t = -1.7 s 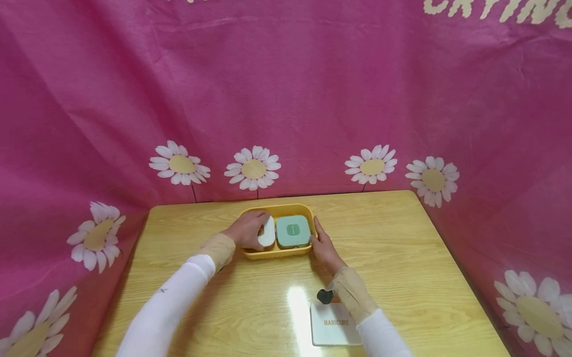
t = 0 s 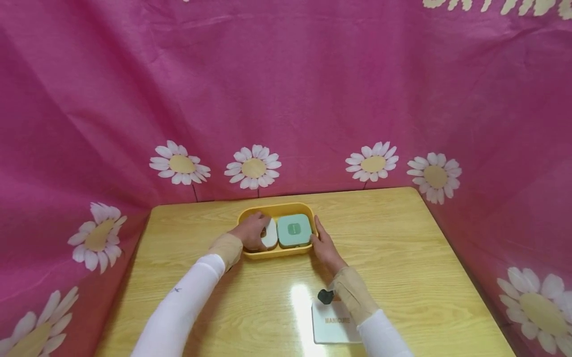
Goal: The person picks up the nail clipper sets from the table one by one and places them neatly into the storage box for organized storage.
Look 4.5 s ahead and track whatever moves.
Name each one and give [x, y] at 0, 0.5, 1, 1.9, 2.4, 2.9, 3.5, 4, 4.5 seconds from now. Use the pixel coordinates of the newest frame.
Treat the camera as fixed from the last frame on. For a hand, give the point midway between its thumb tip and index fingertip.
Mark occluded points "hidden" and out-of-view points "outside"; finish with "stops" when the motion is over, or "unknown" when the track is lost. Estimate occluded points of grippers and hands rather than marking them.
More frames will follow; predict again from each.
left hand: [274, 234] [274, 232] [274, 225] [251, 221] [246, 227] [247, 230] stops
right hand: [316, 222] [316, 222] [319, 224] [327, 271] [324, 305] [326, 314] stops

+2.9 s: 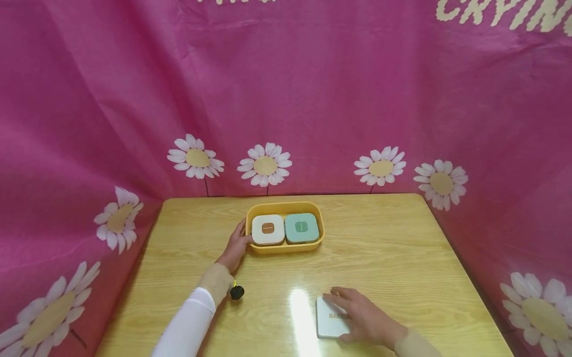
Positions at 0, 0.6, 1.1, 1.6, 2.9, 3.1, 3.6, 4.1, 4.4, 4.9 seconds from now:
white rectangular manicure case: [341, 316] [340, 315] [340, 316] [338, 316] [326, 270] [321, 265] [317, 247] [307, 233] [300, 228] [287, 225]
right hand: [331, 309] [329, 313] [332, 312] [332, 311] [323, 265] [319, 260] [317, 244] [308, 232] [301, 227] [287, 224]

